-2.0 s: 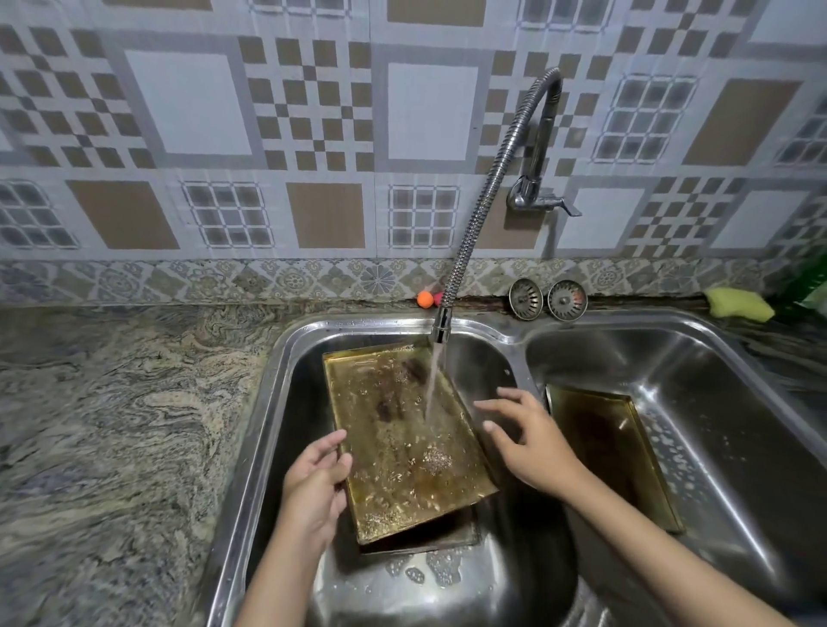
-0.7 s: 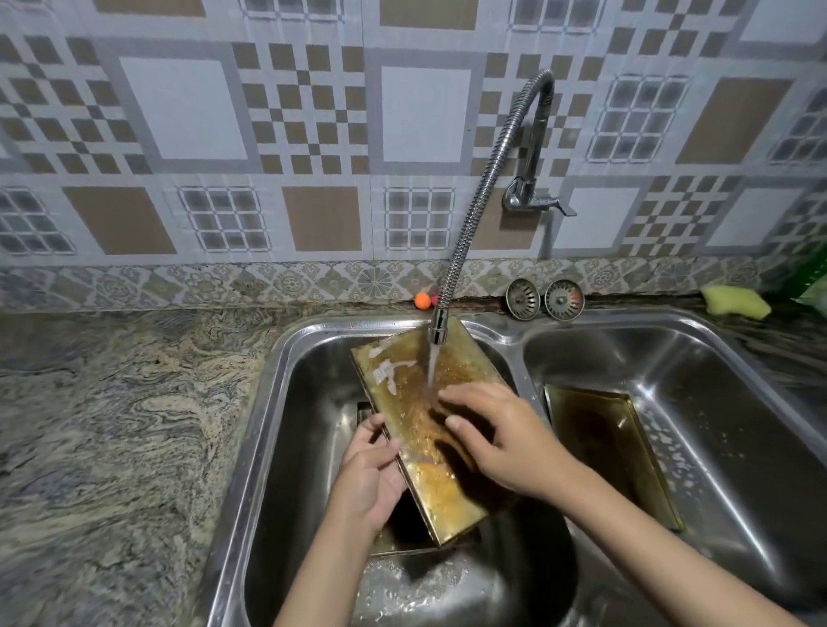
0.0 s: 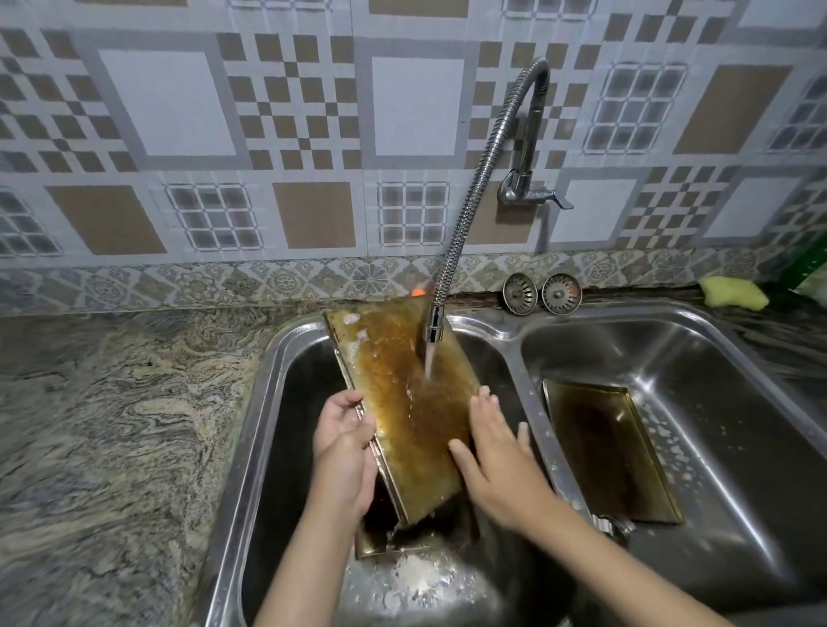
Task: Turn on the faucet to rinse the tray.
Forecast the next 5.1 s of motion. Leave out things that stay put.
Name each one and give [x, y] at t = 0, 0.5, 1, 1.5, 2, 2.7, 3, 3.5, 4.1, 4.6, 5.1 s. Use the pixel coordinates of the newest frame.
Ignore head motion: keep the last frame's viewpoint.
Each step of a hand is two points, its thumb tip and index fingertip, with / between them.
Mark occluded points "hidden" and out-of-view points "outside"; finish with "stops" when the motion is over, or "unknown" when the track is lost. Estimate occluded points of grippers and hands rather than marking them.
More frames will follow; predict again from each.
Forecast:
golden metal baking tray: [413, 403] [428, 431] [467, 461] [469, 477] [411, 439] [499, 414] [650, 345] [581, 417] [606, 443] stops
golden metal baking tray: [413, 533] [413, 533] [413, 533] [413, 533] [413, 533] [413, 533] [437, 463] [445, 455] [487, 442] [478, 421] [436, 343]
left hand: [373, 419]/[369, 395] [378, 440]/[376, 418] [403, 460]/[402, 439] [392, 471]/[396, 447] [342, 451]/[340, 427] [402, 446]/[409, 427] [386, 477]/[382, 476] [372, 502]/[374, 492] [386, 449]/[396, 439] [400, 458]/[414, 440] [389, 412]/[399, 394]
right hand: [455, 441]/[472, 387] [438, 457]/[449, 398] [418, 461]/[397, 415] [439, 416]/[425, 378] [489, 439]/[482, 392] [560, 394]/[548, 363] [680, 346]/[676, 306] [587, 439]/[583, 411] [510, 429]/[503, 397] [463, 497]/[458, 471] [415, 420]/[401, 373]

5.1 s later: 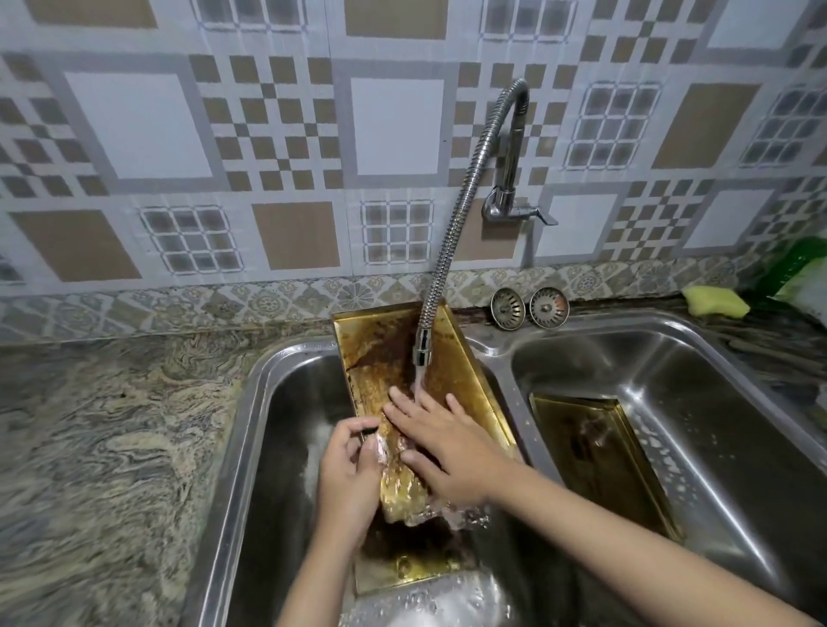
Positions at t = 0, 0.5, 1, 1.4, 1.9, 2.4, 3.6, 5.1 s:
golden metal baking tray: [420, 407] [455, 449] [437, 450] [425, 454] [421, 464] [448, 466] [399, 464] [410, 449]
left hand: [376, 441]/[385, 422] [387, 460]/[399, 448] [374, 468]/[382, 458] [362, 475]/[369, 465] [354, 482]/[362, 472] [383, 479]/[391, 471] [342, 488]/[347, 479] [347, 450]/[342, 419]
right hand: [403, 448]/[388, 398] [431, 384]/[443, 349] [383, 446]/[376, 400] [365, 471]/[354, 421] [405, 431]/[406, 392] [400, 418]/[412, 375] [456, 455]/[445, 433] [375, 482]/[358, 424]

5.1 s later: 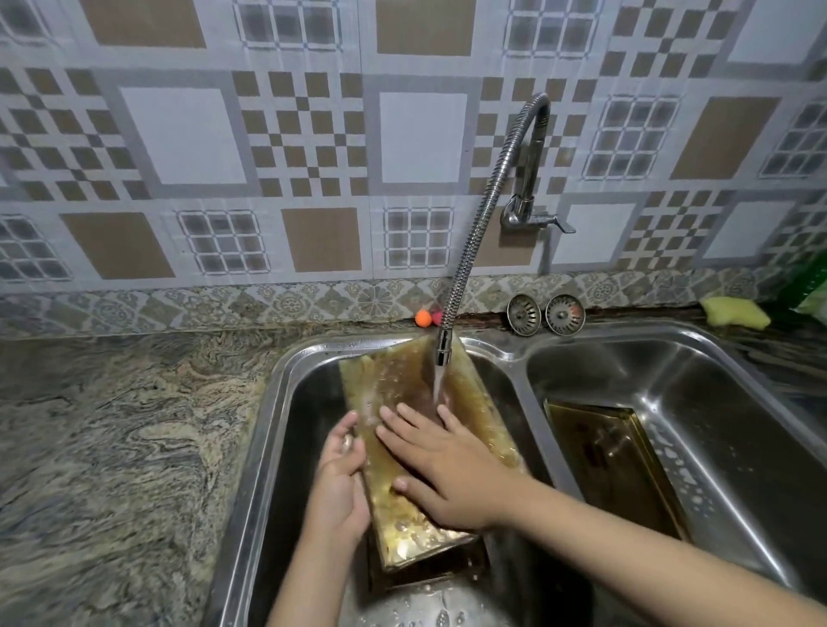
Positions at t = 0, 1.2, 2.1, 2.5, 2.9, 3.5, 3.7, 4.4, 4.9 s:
golden metal baking tray: [429, 446] [445, 476] [416, 464] [424, 486] [575, 402] [621, 420] [618, 470] stops
golden metal baking tray: [433, 569] [433, 569] [433, 569] [433, 569] [433, 569] [426, 501] [429, 498] [464, 476] [475, 426]
left hand: [368, 445]/[364, 416] [388, 471]/[385, 442] [352, 465]/[346, 439] [350, 484]/[349, 459] [398, 476]/[402, 477] [374, 535]/[380, 521] [395, 518]/[389, 511] [394, 500]/[407, 469] [422, 455]/[428, 423]
right hand: [395, 476]/[379, 420] [411, 493]/[400, 440] [414, 523]/[395, 468] [476, 465]/[465, 435] [623, 398]/[611, 364] [620, 465]/[607, 434] [585, 456]/[581, 424] [452, 512]/[439, 463] [436, 444]/[445, 388]

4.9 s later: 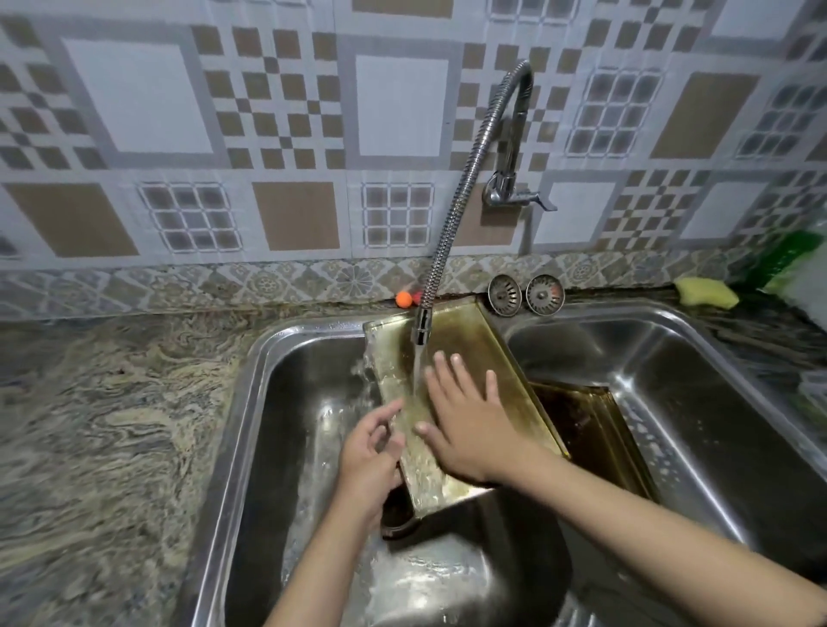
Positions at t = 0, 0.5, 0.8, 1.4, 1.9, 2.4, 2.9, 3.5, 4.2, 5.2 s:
golden metal baking tray: [455, 403] [441, 417] [447, 425] [444, 431] [376, 415] [415, 458] [424, 428] [437, 407] [418, 458] [426, 444]
left hand: [403, 434]/[408, 402] [386, 436]/[390, 409] [384, 441]/[391, 418] [382, 445]/[388, 424] [321, 441]/[324, 422] [385, 431]/[398, 417] [381, 415]/[373, 390] [401, 433]/[391, 412] [371, 461]/[364, 432] [358, 458]/[357, 430]
right hand: [416, 422]/[426, 367] [392, 424]/[378, 380] [397, 428]/[384, 381] [411, 373]/[420, 340] [436, 407]/[432, 394] [427, 459]/[424, 443] [390, 513]/[389, 471] [421, 424]/[426, 369] [441, 436]/[454, 392] [480, 438]/[483, 387]

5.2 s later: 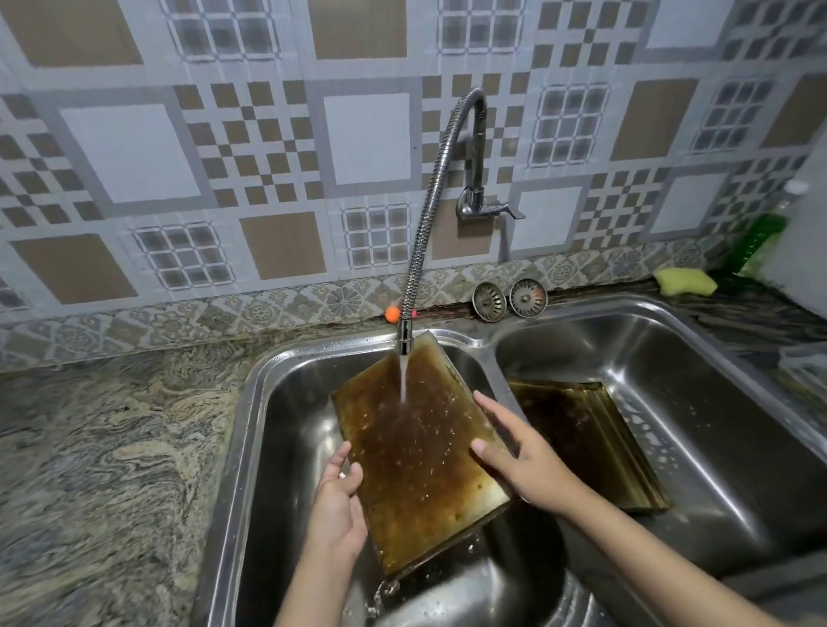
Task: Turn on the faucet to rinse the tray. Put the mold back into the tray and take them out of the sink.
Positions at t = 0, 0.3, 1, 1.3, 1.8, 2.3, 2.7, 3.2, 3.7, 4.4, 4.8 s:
golden metal baking tray: [420, 450] [475, 446] [607, 396] [585, 439] [598, 435] stops
bunch of metal cookie molds: [606, 536] [606, 536] [606, 536] [606, 536] [606, 536] [606, 536] [606, 536] [606, 536] [606, 536] [620, 552] [621, 553]
chrome faucet handle: [513, 211] [513, 211] [513, 211] [513, 211] [513, 211] [515, 209] [505, 197] [503, 188] stops
left hand: [358, 470]/[355, 443] [420, 459]/[413, 430] [565, 478]/[524, 422] [558, 485]/[525, 424] [550, 397]/[529, 377] [419, 307]/[429, 277] [414, 304]/[436, 275] [563, 390]/[562, 373] [614, 480]/[574, 463] [618, 521]/[593, 521] [613, 539]/[589, 543]
right hand: [471, 440]/[471, 391] [533, 435]/[523, 392] [613, 422]/[598, 384] [573, 473]/[552, 437] [555, 386]/[541, 370] [525, 222]/[518, 213] [511, 193]/[502, 176] [586, 370]/[571, 365] [664, 532]/[646, 531] [648, 541]/[615, 514] [638, 573]/[598, 514]

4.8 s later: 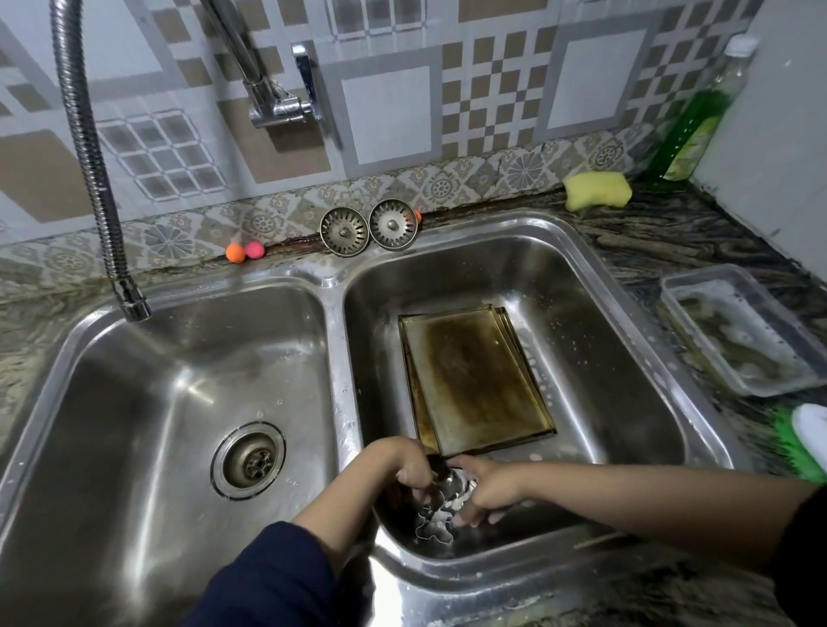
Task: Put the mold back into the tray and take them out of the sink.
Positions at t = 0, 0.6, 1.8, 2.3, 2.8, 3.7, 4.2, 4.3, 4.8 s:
golden metal baking tray: [474, 379] [474, 379] [473, 378] [471, 362] [496, 262] [650, 133] [724, 167] [743, 172] [703, 304]
bunch of metal cookie molds: [443, 502] [445, 494] [475, 405] [467, 394] [480, 314] [594, 232] [649, 272] [661, 281] [635, 348]
left hand: [427, 492]/[415, 492] [441, 473]/[433, 456] [491, 427]/[444, 367] [492, 405]/[441, 358] [517, 345]/[457, 268] [646, 272]/[583, 186] [715, 331]/[637, 219] [734, 340]/[645, 222] [707, 414]/[601, 302]
right hand: [453, 521]/[444, 458] [476, 513]/[450, 462] [512, 385]/[529, 366] [495, 374]/[514, 333] [526, 311]/[565, 238] [656, 235]/[779, 104] [733, 295]/outside [752, 305]/outside [737, 389]/outside

